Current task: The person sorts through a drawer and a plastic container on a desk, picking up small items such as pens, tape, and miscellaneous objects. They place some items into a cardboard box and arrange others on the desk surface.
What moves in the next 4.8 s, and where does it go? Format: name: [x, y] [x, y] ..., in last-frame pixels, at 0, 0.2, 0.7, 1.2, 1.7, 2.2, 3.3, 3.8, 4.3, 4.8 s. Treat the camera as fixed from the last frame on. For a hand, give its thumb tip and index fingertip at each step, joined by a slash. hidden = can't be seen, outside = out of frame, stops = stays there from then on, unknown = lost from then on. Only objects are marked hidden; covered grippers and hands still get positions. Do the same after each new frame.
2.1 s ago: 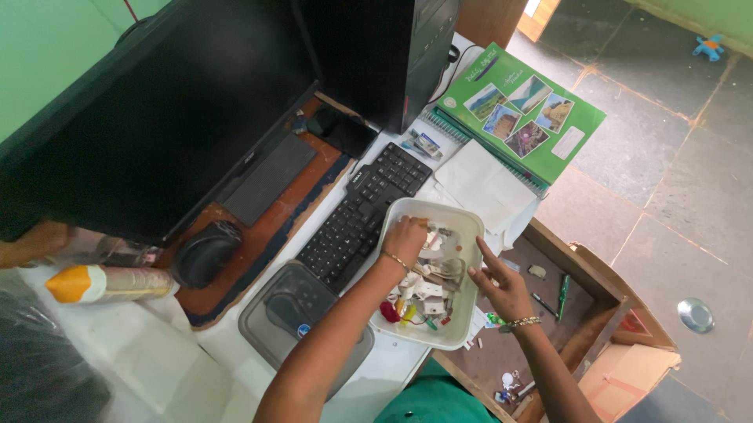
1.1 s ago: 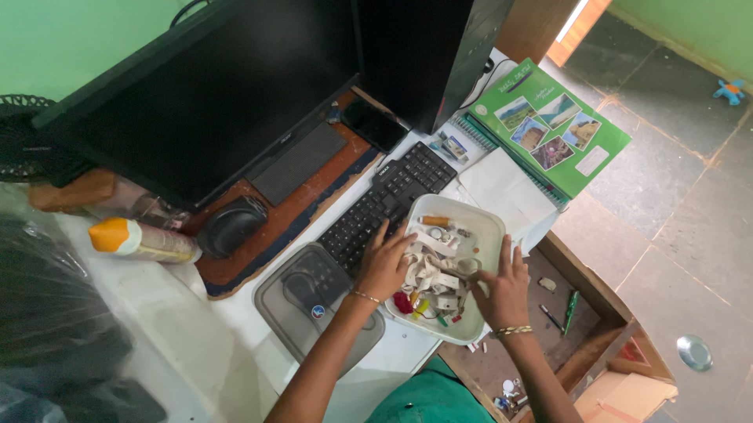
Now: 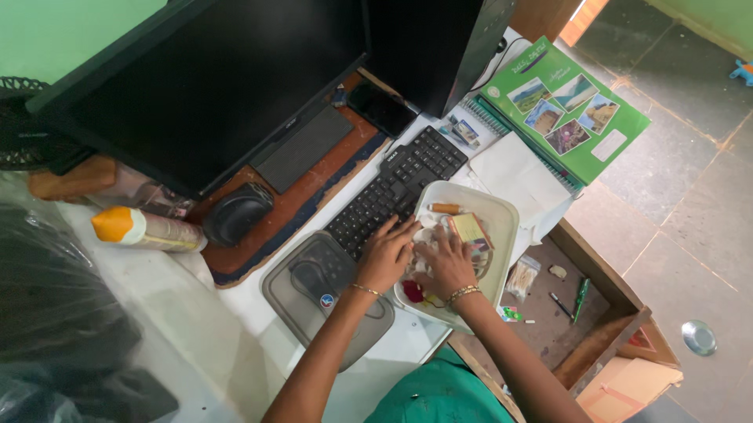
white plastic container: [458, 255] [458, 255] [457, 256] [456, 257] [448, 265] [487, 295] stops
grey container lid with sticker: [327, 301] [327, 301] [327, 301] [327, 301] [327, 301] [335, 320] [340, 330] [379, 298] [482, 279] [484, 277]
small flat yellowish box: [469, 230] [467, 230] [490, 218] [497, 243] [497, 243] [497, 243] [497, 243] [497, 243] hidden hidden
tangle of white fabric tape: [428, 249] [428, 253] [449, 242] [433, 245] [425, 265] [456, 328] [456, 328] [456, 328] hidden hidden
left hand: [410, 245]/[419, 223] [409, 246]/[418, 222] [410, 245]/[417, 221] [407, 249]/[413, 221] [397, 253]/[382, 222] [347, 298]/[312, 269] [338, 382]/[285, 367] [364, 365]/[305, 338] [465, 317]/[436, 273] [472, 303]/[454, 262]
right hand: [421, 280]/[417, 247] [436, 260]/[436, 249] [478, 239]/[473, 233] [446, 257]/[447, 239] [445, 272]/[447, 241] [412, 321]/[403, 287] [371, 348]/[361, 314] [415, 342]/[421, 302] [508, 335]/[533, 300] [500, 329]/[526, 298]

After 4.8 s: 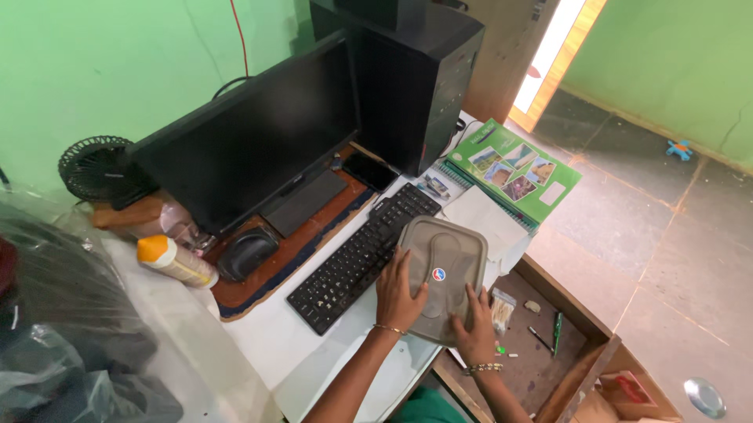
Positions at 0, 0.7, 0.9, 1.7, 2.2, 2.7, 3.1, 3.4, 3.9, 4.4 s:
white plastic container: [441, 282] [441, 282] [441, 282] [441, 282] [441, 282] [441, 282] [428, 290] [424, 279] [428, 277] [429, 284]
left hand: [424, 286]/[407, 250] [428, 275]/[406, 246] [429, 274]/[410, 244] [438, 267]/[416, 231] [438, 264]/[414, 226] [413, 259]/[399, 233] [399, 285]/[373, 265] [397, 276]/[372, 257] [402, 272]/[383, 247] [469, 321]/[459, 281]
right hand: [452, 315]/[469, 284] [448, 278]/[472, 251] [443, 271]/[468, 245] [441, 268]/[461, 240] [441, 266]/[464, 238] [440, 273]/[464, 245] [439, 300]/[479, 277] [435, 290]/[471, 268] [445, 287]/[480, 270] [501, 330]/[533, 321]

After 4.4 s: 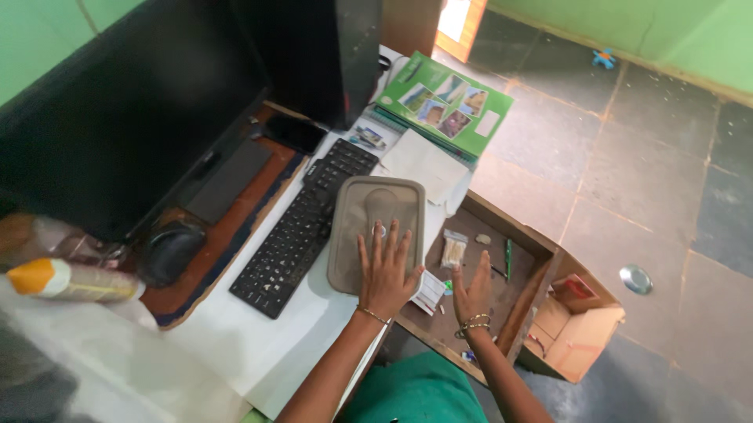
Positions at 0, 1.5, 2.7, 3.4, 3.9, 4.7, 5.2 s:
white plastic container: [376, 239] [374, 232] [376, 238] [290, 300] [268, 347] [256, 335] [256, 335]
grey container lid with sticker: [376, 235] [373, 227] [375, 233] [286, 299] [263, 348] [255, 335] [255, 335]
packet of cotton swabs: [453, 249] [430, 285] [413, 307] stops
left hand: [422, 267]/[406, 230] [401, 237]/[397, 215] [335, 267]/[326, 265] [266, 324]/[213, 316] [266, 340]/[215, 327] [413, 290]/[401, 255] [410, 260]/[407, 213]
right hand: [456, 267]/[486, 252] [447, 300]/[439, 292] [409, 261]/[417, 266] [352, 295]/[357, 285] [325, 317]/[328, 307] [450, 273]/[451, 264] [454, 228]/[462, 214]

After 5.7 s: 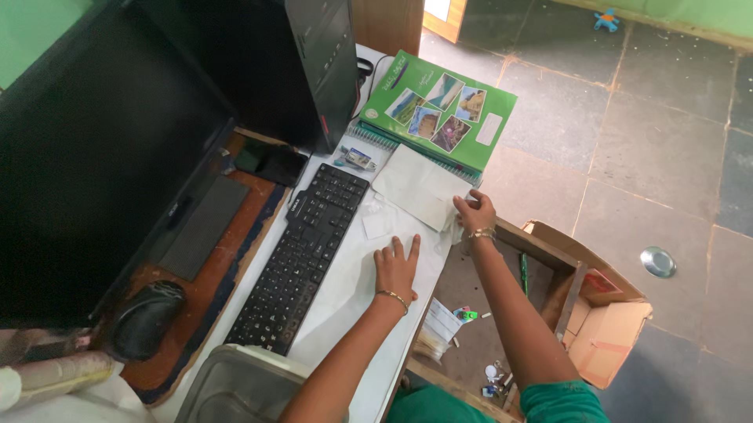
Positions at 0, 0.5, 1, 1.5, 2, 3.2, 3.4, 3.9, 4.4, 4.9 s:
folded white paper: [421, 187] [441, 194] [510, 272] [464, 274] [471, 267] [471, 267] [471, 267] [471, 267] [482, 265] [506, 293]
left hand: [412, 297]/[415, 234] [405, 284]/[419, 233] [401, 274]/[418, 240] [404, 278]/[419, 245] [426, 295]/[446, 263] [478, 363]/[460, 335] [487, 344]/[470, 316] [493, 314]/[470, 288] [487, 311]/[465, 290] [488, 321]/[472, 294]
right hand: [456, 199]/[471, 194] [473, 217]/[481, 223] [498, 304]/[505, 306] [458, 302]/[465, 301] [522, 322]/[520, 315] [529, 327]/[535, 302] [510, 315]/[507, 289] [499, 285]/[490, 266] [498, 278]/[491, 258] [496, 274]/[495, 253]

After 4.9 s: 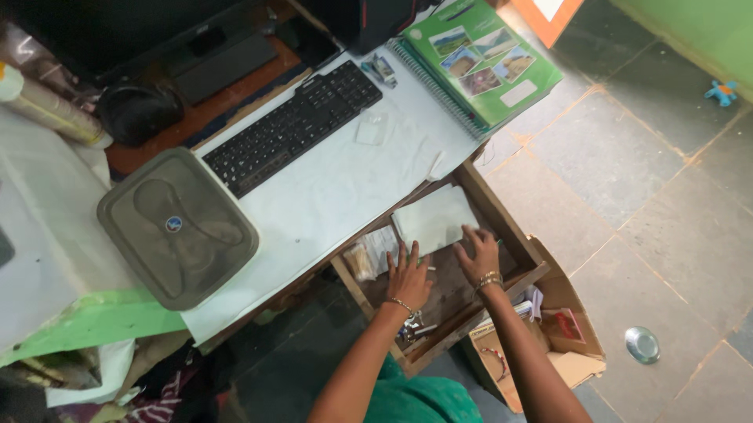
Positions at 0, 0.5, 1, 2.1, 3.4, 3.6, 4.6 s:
folded white paper: [434, 220] [410, 208] [410, 208] [410, 208] hidden hidden hidden
wooden desk drawer: [440, 266] [435, 259] [433, 255] [424, 231] [390, 212] [381, 214] [384, 228]
left hand: [430, 284]/[426, 255] [399, 288]/[391, 253] [394, 302]/[381, 262] [412, 310]/[399, 247] [366, 260]/[353, 231] [362, 253]/[354, 233] [352, 243]/[350, 237]
right hand: [457, 246]/[464, 226] [499, 266]/[540, 246] [475, 279]/[530, 265] [466, 240]/[501, 235] [422, 204]/[404, 182] [424, 204]/[406, 186] [425, 217]/[412, 189]

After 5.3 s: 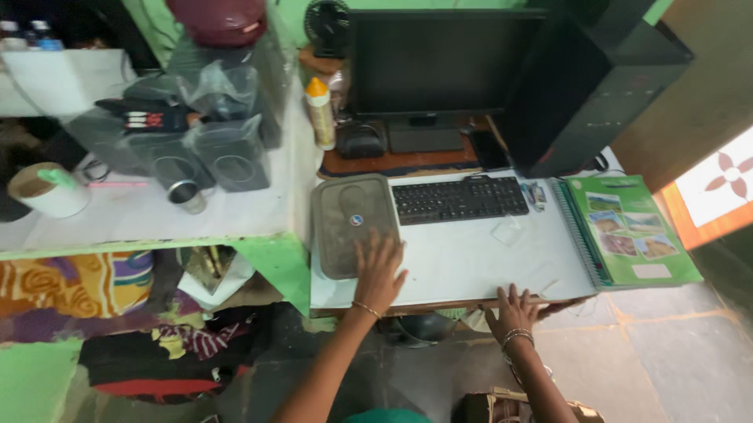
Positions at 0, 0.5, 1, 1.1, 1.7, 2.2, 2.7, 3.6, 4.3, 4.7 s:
white plastic container: [356, 228] [365, 233] [376, 235] [376, 235] [379, 235] [407, 262] [449, 279] [499, 283] [528, 262] [553, 296]
grey container lid with sticker: [356, 222] [363, 228] [376, 231] [376, 231] [379, 231] [409, 258] [451, 275] [504, 280] [533, 258] [557, 294]
wooden desk drawer: [471, 310] [453, 305] [453, 305] [453, 305] [453, 305] [453, 305] [453, 305] hidden hidden hidden
left hand: [409, 271]/[403, 240] [371, 271]/[336, 244] [367, 274]/[340, 238] [366, 274]/[337, 238] [352, 263]/[334, 238] [354, 220]/[348, 216] [399, 228]/[393, 221] [469, 232]/[459, 224] [491, 226]/[484, 217] [521, 251]/[517, 239]
right hand: [487, 313]/[501, 288] [393, 270]/[418, 246] [407, 262]/[412, 265] [406, 262]/[412, 265] [408, 263]/[414, 261] [447, 292]/[453, 285] [500, 312]/[503, 304] [559, 302]/[563, 296] [562, 303]/[559, 311] [579, 339]/[575, 355]

